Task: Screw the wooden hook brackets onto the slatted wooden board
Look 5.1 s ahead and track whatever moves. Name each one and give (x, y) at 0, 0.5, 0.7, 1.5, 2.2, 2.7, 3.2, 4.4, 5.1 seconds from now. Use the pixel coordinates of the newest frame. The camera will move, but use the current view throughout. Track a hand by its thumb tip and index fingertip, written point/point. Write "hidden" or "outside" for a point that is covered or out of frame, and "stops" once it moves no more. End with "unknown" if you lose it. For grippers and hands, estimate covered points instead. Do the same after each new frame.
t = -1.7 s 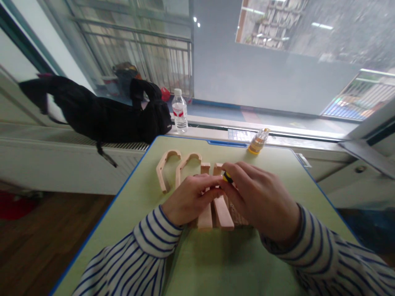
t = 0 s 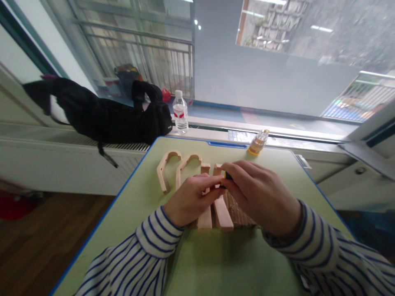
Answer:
left hand: (222, 190)/(229, 186) (222, 191)/(227, 186) (224, 190)/(228, 188) (224, 191)/(228, 186) (223, 189)/(230, 186) (223, 190)/(229, 189) (222, 190)/(229, 185) (224, 187)/(228, 183) (213, 193)/(223, 186)
right hand: (227, 182)/(220, 173) (227, 184)/(216, 174) (228, 183)/(220, 176) (226, 182)/(220, 172) (228, 183)/(222, 174) (226, 181)/(221, 171) (228, 183)/(217, 171) (229, 182)/(221, 170) (225, 186)/(224, 180)

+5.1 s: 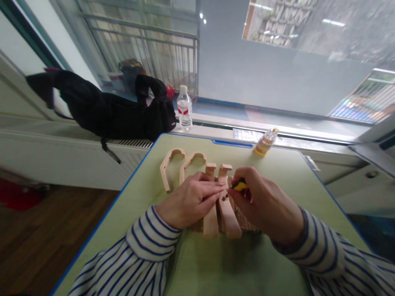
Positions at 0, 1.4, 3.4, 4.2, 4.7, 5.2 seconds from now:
yellow and black screwdriver: (240, 186) (240, 180) (235, 178) (238, 179) stops
small dark screw: (225, 198) hidden (220, 183) (223, 187) stops
left hand: (220, 196)/(231, 188) (229, 209)/(235, 202) (226, 222)/(235, 224) (242, 235)/(238, 220) (231, 211)/(229, 184) (231, 213)/(230, 191)
right hand: (235, 190)/(234, 183) (234, 186)/(233, 177) (230, 185)/(232, 182) (232, 184)/(232, 174) (232, 185)/(233, 178) (232, 186)/(234, 180)

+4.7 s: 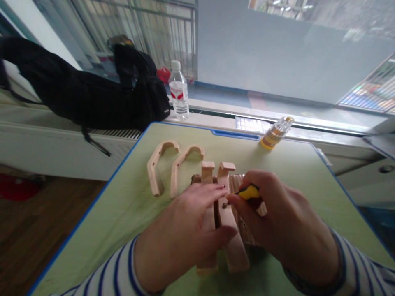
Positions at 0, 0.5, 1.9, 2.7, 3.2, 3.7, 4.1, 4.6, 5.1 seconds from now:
yellow and black screwdriver: (248, 193) (248, 194) (248, 194) (244, 197) (239, 200) (243, 192) (245, 194) (244, 199) (249, 192)
left hand: (235, 232)/(233, 192) (235, 234)/(234, 200) (235, 233)/(235, 196) (234, 235)/(235, 203) (235, 235)/(235, 206) (236, 235)/(233, 197) (235, 236)/(233, 202) (236, 235)/(237, 205) (235, 233)/(234, 196)
right hand: (238, 199)/(241, 192) (237, 199)/(242, 194) (244, 203)/(241, 189) (241, 207)/(230, 181) (241, 211)/(228, 193) (237, 204)/(234, 189) (239, 205)/(235, 180) (241, 209)/(230, 195) (246, 202)/(239, 178)

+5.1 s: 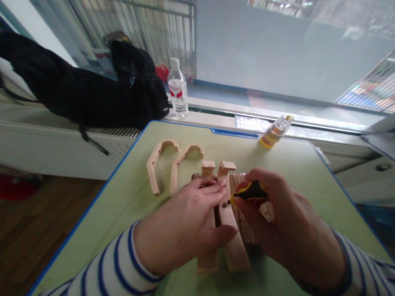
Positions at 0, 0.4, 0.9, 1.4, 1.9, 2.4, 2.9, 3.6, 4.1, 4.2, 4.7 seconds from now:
yellow and black screwdriver: (250, 192) (249, 195) (242, 201) (244, 197) (248, 198) (245, 199) (246, 191) (252, 192) (244, 199) (243, 199) (243, 191)
left hand: (236, 232)/(235, 195) (238, 236)/(236, 196) (235, 234)/(236, 211) (238, 234)/(237, 205) (236, 235)/(234, 197) (234, 235)/(230, 204) (232, 232)/(232, 198) (232, 233)/(232, 193) (231, 234)/(233, 201) (231, 234)/(233, 199) (232, 233)/(234, 196)
right hand: (247, 202)/(240, 178) (241, 204)/(237, 188) (241, 213)/(223, 193) (245, 209)/(237, 203) (241, 206)/(237, 190) (245, 213)/(233, 191) (243, 201)/(235, 183) (243, 201)/(251, 196) (243, 214)/(231, 187) (244, 213)/(231, 191) (240, 206)/(235, 191)

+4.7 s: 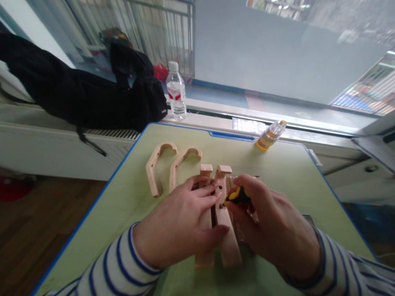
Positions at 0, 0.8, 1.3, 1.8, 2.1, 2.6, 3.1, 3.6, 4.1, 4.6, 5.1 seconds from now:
yellow and black screwdriver: (238, 195) (246, 208) (243, 200) (242, 195) (245, 193) (246, 190) (240, 193) (244, 194) (245, 197) (238, 195) (236, 196)
left hand: (227, 232)/(230, 198) (237, 215)/(241, 203) (238, 211)/(237, 211) (236, 205)/(233, 209) (237, 203)/(237, 206) (238, 205)/(242, 195) (234, 207)/(229, 204) (236, 205)/(231, 206) (238, 212)/(238, 195) (235, 206)/(231, 201) (235, 205)/(231, 207)
right hand: (235, 208)/(230, 194) (250, 222)/(233, 204) (246, 212)/(236, 201) (241, 207)/(242, 201) (243, 200)/(245, 199) (244, 207)/(234, 185) (246, 202)/(232, 190) (250, 203)/(239, 192) (251, 205)/(244, 197) (245, 205)/(233, 192) (242, 210)/(240, 203)

